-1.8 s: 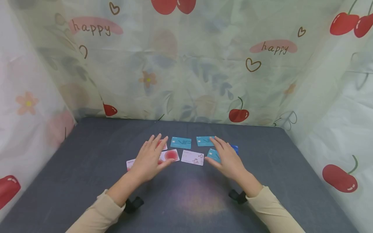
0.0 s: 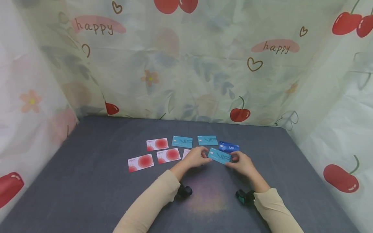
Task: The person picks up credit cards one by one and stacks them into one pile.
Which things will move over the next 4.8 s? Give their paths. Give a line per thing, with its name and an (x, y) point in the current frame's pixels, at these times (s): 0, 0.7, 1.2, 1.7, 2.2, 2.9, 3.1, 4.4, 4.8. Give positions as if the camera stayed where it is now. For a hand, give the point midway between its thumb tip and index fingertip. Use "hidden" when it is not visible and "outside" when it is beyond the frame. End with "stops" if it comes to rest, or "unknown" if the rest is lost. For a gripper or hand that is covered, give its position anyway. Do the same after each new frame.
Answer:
teal VIP card: (219, 156) (220, 156) (220, 156) (220, 155) (220, 154) (217, 153) (216, 153) (206, 159) (201, 161)
left hand: (209, 154) (211, 154) (212, 155) (212, 155) (211, 154) (208, 151) (207, 150) (197, 156) (191, 159)
right hand: (227, 158) (227, 158) (227, 159) (227, 157) (227, 155) (225, 154) (224, 154) (213, 157) (209, 159)

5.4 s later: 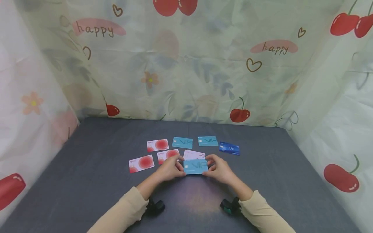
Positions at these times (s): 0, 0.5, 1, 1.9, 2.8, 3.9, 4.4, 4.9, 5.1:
teal VIP card: (196, 166) (192, 169) (189, 171) (187, 174) stops
left hand: (186, 165) (182, 168) (180, 169) (177, 172) (178, 172) (178, 172) (178, 172) (179, 168) (179, 166)
right hand: (204, 164) (200, 167) (198, 169) (196, 172) (196, 173) (196, 174) (196, 173) (197, 169) (199, 167)

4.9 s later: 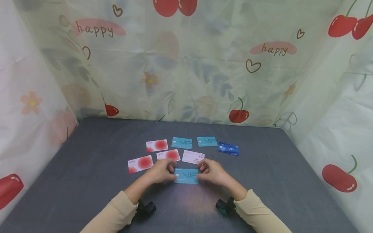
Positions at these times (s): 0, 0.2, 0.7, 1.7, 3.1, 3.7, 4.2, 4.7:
left hand: (178, 169) (179, 166) (182, 158) (185, 153) stops
right hand: (197, 169) (198, 168) (202, 162) (203, 157) (202, 158) (203, 157) stops

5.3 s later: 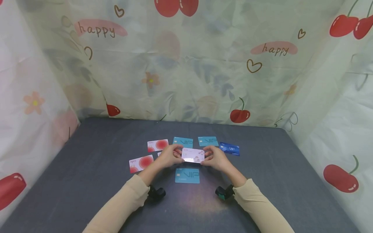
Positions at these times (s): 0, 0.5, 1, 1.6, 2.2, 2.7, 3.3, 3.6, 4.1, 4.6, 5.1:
pale pink illustrated card: (193, 155) (191, 157) (190, 159) (188, 162) (187, 165) (187, 168) (187, 170) (187, 171) (188, 173) stops
left hand: (184, 152) (183, 154) (181, 157) (180, 159) (179, 163) (178, 165) (179, 168) (179, 169) (179, 170) stops
right hand: (202, 155) (200, 156) (199, 158) (197, 161) (196, 163) (196, 166) (196, 168) (196, 169) (196, 171) stops

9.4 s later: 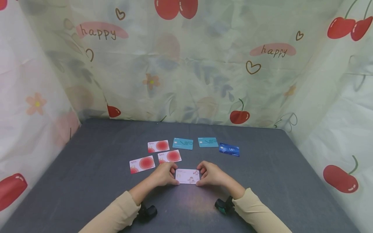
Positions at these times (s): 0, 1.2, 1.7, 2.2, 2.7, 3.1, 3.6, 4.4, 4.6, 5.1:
left hand: (180, 173) (193, 157) (204, 153) (213, 151) (218, 148) (221, 149) stops
right hand: (196, 174) (213, 161) (223, 158) (230, 155) (236, 152) stops

